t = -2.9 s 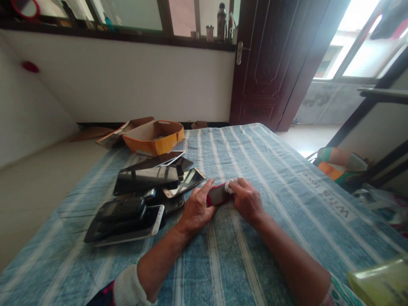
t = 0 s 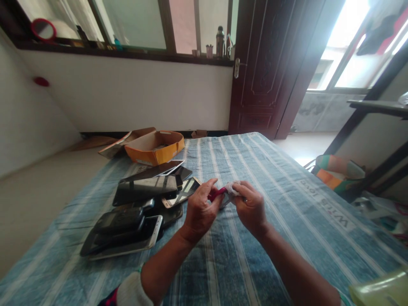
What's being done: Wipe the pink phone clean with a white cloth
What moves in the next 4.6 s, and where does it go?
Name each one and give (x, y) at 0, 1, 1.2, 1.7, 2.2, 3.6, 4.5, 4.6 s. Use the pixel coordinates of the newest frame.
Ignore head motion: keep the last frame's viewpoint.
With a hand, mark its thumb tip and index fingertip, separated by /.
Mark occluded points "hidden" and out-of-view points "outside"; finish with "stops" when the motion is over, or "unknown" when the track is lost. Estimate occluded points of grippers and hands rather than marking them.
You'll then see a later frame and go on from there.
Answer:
pink phone: (217, 195) (215, 203) (217, 201) (216, 202) (217, 200) (220, 189) (223, 210) (223, 211)
white cloth: (228, 193) (221, 193) (224, 191) (221, 193) (225, 192) (232, 191) (224, 200) (224, 200)
left hand: (222, 194)/(219, 181) (222, 196)/(226, 191) (223, 196)/(227, 193) (222, 197)/(226, 193) (223, 196)/(227, 194) (223, 196)/(223, 188) (217, 196)/(220, 200) (218, 196)/(221, 200)
right hand: (237, 194)/(227, 190) (227, 201)/(217, 196) (229, 198)/(220, 193) (229, 198)/(220, 192) (230, 197)/(220, 191) (239, 195)/(228, 191) (229, 201)/(223, 204) (229, 201)/(224, 205)

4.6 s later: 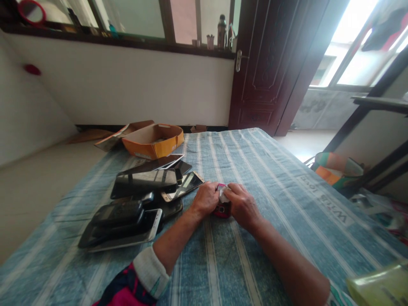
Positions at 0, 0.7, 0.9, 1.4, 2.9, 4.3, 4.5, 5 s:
pink phone: (222, 205) (222, 203) (220, 203) (216, 207) stops
left hand: (217, 191)/(221, 195) (226, 211)/(221, 187) (222, 213)/(220, 188) (215, 218)/(215, 190) (215, 216)/(208, 186) stops
right hand: (229, 196)/(223, 199) (225, 199)/(222, 204) (224, 199)/(218, 200) (222, 194)/(218, 195) (222, 201)/(222, 207) (219, 194)/(219, 199) (221, 195)/(220, 200) (223, 196)/(222, 201)

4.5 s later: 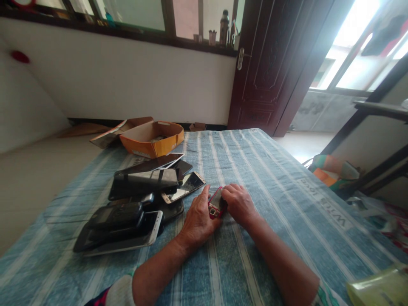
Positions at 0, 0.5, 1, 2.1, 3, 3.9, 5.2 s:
right hand: (222, 196)/(222, 201) (224, 197)/(223, 203) (213, 210)/(216, 214) (227, 192)/(223, 197) (223, 206)/(223, 212) (225, 193)/(223, 199) (220, 205)/(221, 210)

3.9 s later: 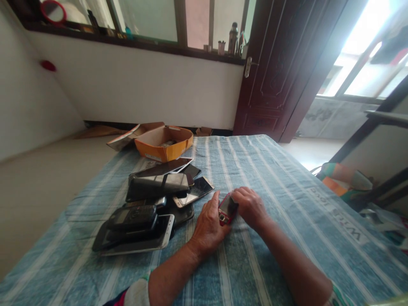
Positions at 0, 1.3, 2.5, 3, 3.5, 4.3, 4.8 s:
right hand: (235, 198)/(232, 204) (229, 210)/(231, 215) (233, 200)/(232, 205) (222, 211)/(223, 216) (221, 211)/(224, 215) (229, 216)/(230, 222) (227, 217)/(229, 223)

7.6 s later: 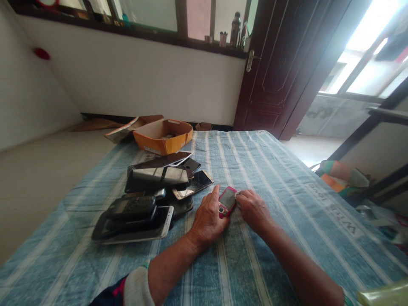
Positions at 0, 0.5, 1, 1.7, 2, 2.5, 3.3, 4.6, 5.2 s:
white cloth: hidden (232, 198) (234, 195) (237, 191) (245, 194) (245, 197) hidden hidden hidden
right hand: (242, 200)/(236, 205) (231, 207)/(230, 212) (219, 210)/(222, 215) (240, 188)/(235, 193) (249, 193)/(242, 189) (250, 196)/(241, 196) (227, 207)/(226, 212) (220, 205)/(220, 206) (237, 194)/(234, 199)

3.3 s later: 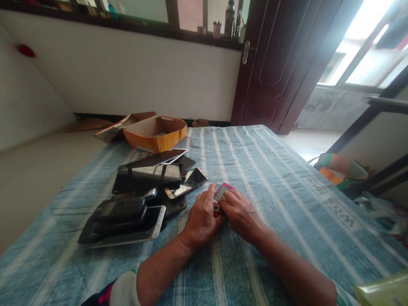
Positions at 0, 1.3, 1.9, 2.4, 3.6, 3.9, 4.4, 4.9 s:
right hand: (222, 205)/(221, 210) (215, 203)/(215, 205) (232, 192)/(229, 196) (227, 209)/(226, 213) (228, 190)/(226, 194) (226, 204)/(225, 207) (227, 208)/(226, 211) (228, 193)/(226, 196)

